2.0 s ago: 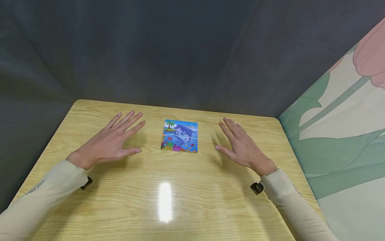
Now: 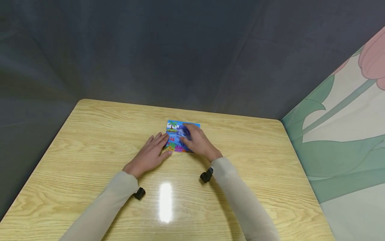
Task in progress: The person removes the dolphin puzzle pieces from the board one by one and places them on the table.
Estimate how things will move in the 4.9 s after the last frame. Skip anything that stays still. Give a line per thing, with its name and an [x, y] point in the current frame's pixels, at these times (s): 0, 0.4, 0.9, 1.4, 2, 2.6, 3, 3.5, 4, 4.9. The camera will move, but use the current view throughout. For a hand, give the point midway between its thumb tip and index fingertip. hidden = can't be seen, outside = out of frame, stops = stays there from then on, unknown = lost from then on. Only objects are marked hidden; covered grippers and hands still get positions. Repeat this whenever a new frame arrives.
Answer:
palm tree puzzle piece: [173, 127] [173, 127] [173, 127] [172, 126] [172, 126] [173, 125] [183, 124] [202, 125] [209, 128] [209, 129]
right hand: [186, 130] [181, 127] [179, 128] [179, 128] [178, 127] [178, 123] [189, 121] [208, 122] [215, 125] [216, 126]

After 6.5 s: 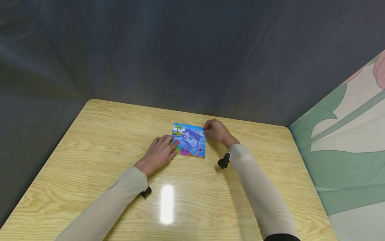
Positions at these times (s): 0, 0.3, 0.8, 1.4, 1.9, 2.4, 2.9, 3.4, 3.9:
right hand: [209, 131] [203, 132] [196, 131] [194, 132] [193, 132] [194, 132] [193, 130] [195, 130] [199, 128]

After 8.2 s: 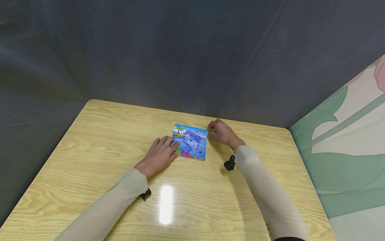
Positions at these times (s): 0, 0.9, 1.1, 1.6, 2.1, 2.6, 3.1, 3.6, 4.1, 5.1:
dolphin back and sky puzzle piece: [201, 135] [201, 135] [200, 134] [200, 134] [200, 134] [201, 134] [209, 133] [219, 134] [232, 132] [241, 140]
right hand: [212, 132] [206, 135] [205, 135] [206, 134] [206, 134] [209, 132] [216, 130] [227, 131] [239, 131] [248, 138]

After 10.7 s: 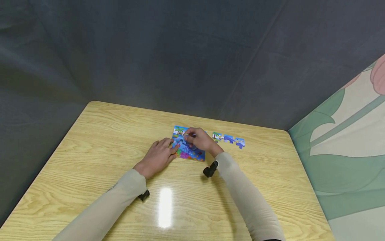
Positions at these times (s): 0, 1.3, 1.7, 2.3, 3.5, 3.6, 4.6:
blue water puzzle piece: [181, 141] [208, 140] [215, 146] [217, 147] [217, 147] [217, 147] [214, 149]
right hand: [188, 138] [217, 138] [224, 144] [225, 145] [225, 145] [224, 145] [216, 145]

